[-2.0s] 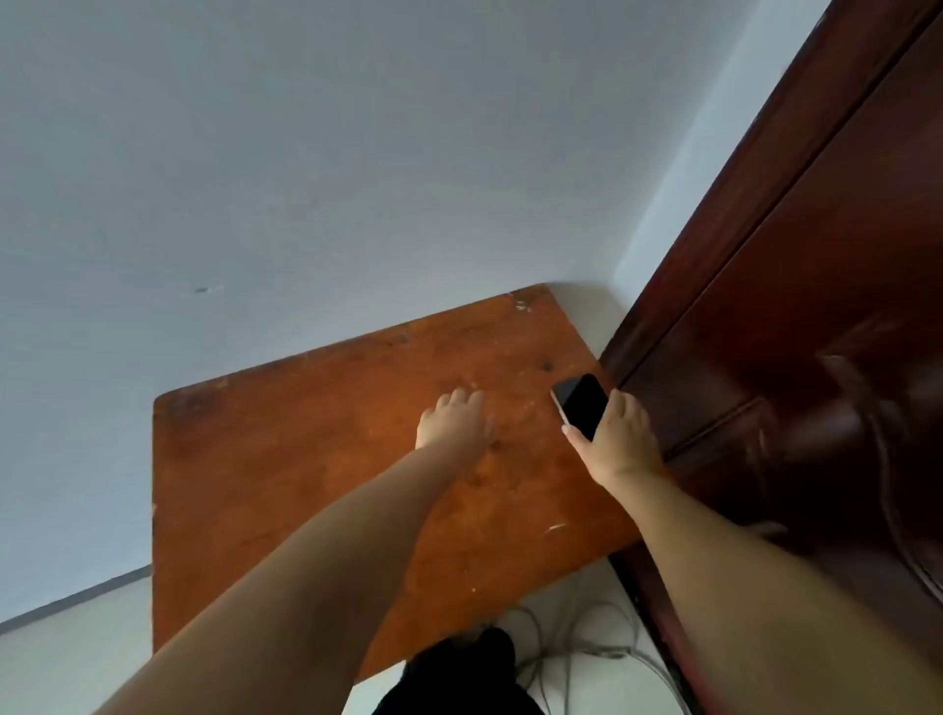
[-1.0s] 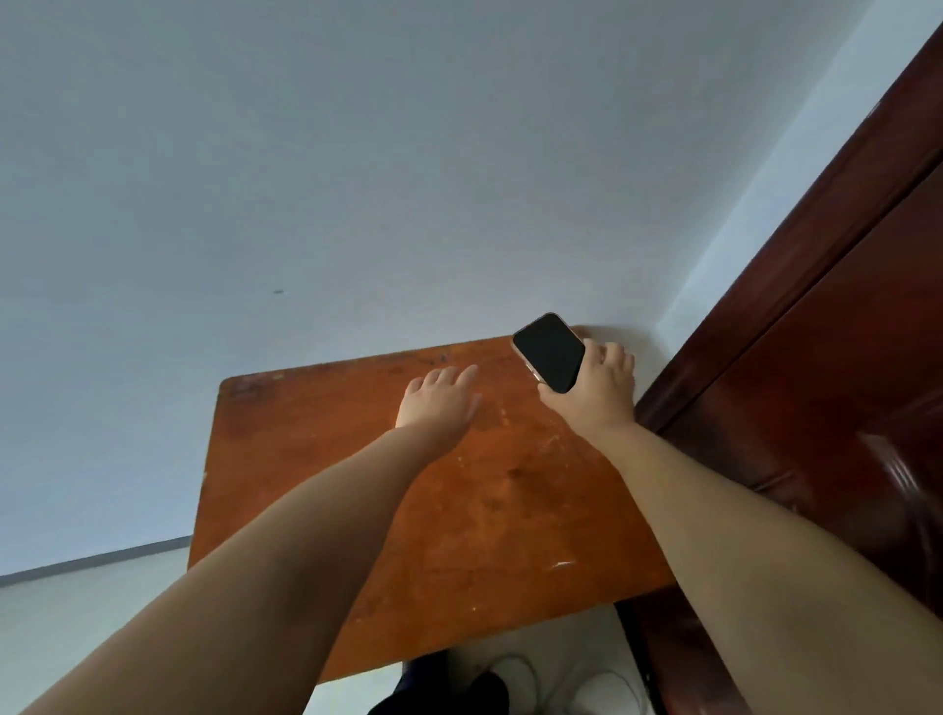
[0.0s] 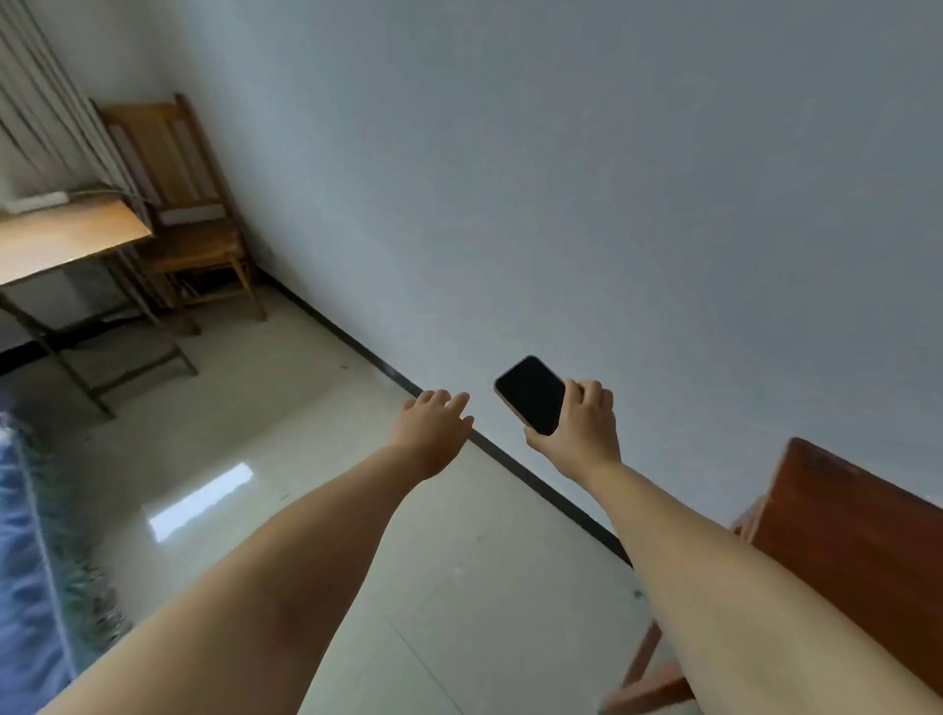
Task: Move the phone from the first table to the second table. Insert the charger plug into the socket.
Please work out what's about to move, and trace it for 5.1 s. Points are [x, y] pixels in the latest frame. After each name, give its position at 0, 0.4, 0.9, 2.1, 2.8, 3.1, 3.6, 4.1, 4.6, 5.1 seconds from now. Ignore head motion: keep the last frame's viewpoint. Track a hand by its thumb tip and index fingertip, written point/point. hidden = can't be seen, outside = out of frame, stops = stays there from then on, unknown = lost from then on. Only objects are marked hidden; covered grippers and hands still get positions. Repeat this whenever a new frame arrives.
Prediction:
black smartphone: [536, 397] [327, 327] [150, 261] [4, 178] [33, 193] [55, 210] [60, 216] stops
left hand: [468, 415]/[463, 393] [267, 355]/[265, 348] [104, 292]/[98, 295] outside outside [6, 221]/[4, 224] [16, 235]/[11, 234] outside outside outside
right hand: [523, 426]/[564, 392] [328, 355]/[355, 322] [162, 287]/[177, 259] [13, 193]/[27, 179] [32, 204]/[54, 197] [53, 219]/[74, 212] [59, 224]/[79, 215] outside outside outside/[5, 192]

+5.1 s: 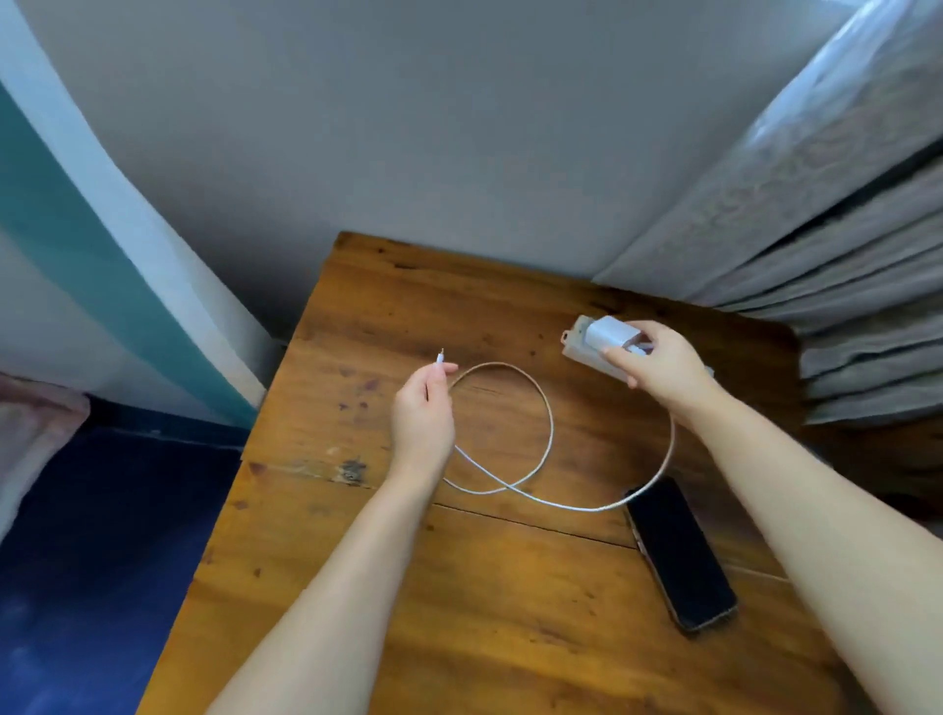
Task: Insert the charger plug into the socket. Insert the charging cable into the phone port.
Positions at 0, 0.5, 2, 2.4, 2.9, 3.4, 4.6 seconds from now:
black smartphone: [679, 553] [679, 553] [679, 553] [671, 555] [606, 644] [422, 504] [444, 491]
white charger plug: [610, 335] [658, 347] stops
white charging cable: [530, 450] [602, 459] [627, 458] [618, 442] [636, 452] [627, 488] [584, 487]
left hand: [432, 366]/[459, 371] [508, 390]/[525, 405] [617, 605]/[637, 637] [649, 548]/[638, 536] [606, 628]/[620, 619] [412, 502]/[425, 488] [366, 457]/[432, 442]
right hand: [602, 347]/[619, 324] [661, 362]/[657, 331] [766, 540]/[741, 538] [724, 536]/[704, 536] [730, 461]/[700, 464] [498, 594]/[471, 605] [503, 537]/[469, 516]

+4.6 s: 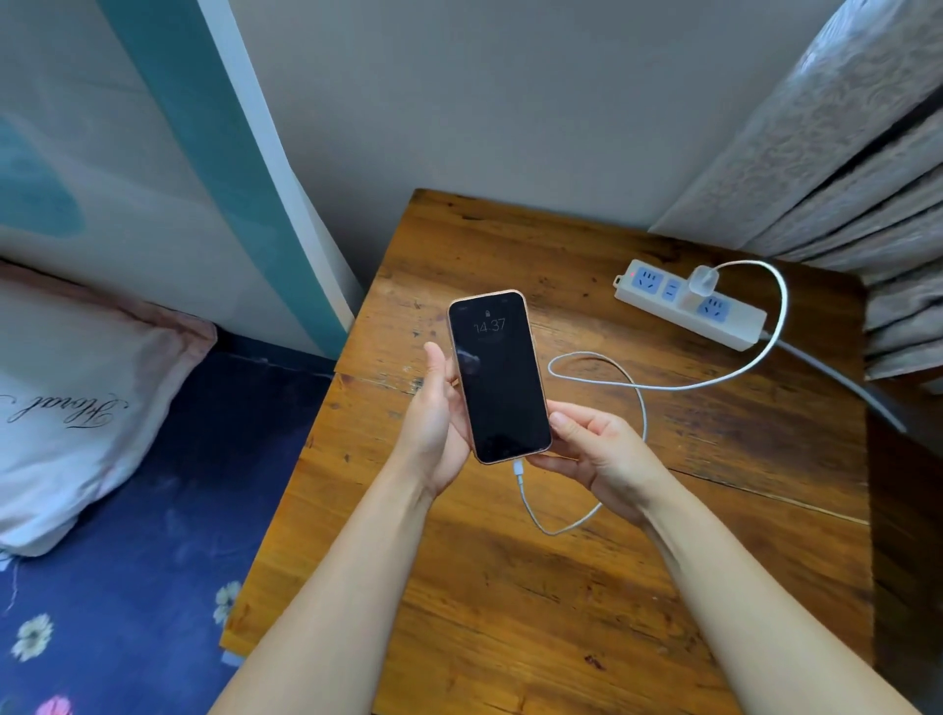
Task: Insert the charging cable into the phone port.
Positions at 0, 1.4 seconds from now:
black smartphone: [500, 376] [448, 346]
left hand: [438, 344]/[491, 345] [381, 296]/[414, 303]
right hand: [547, 413]/[519, 399] [493, 377]/[475, 367]

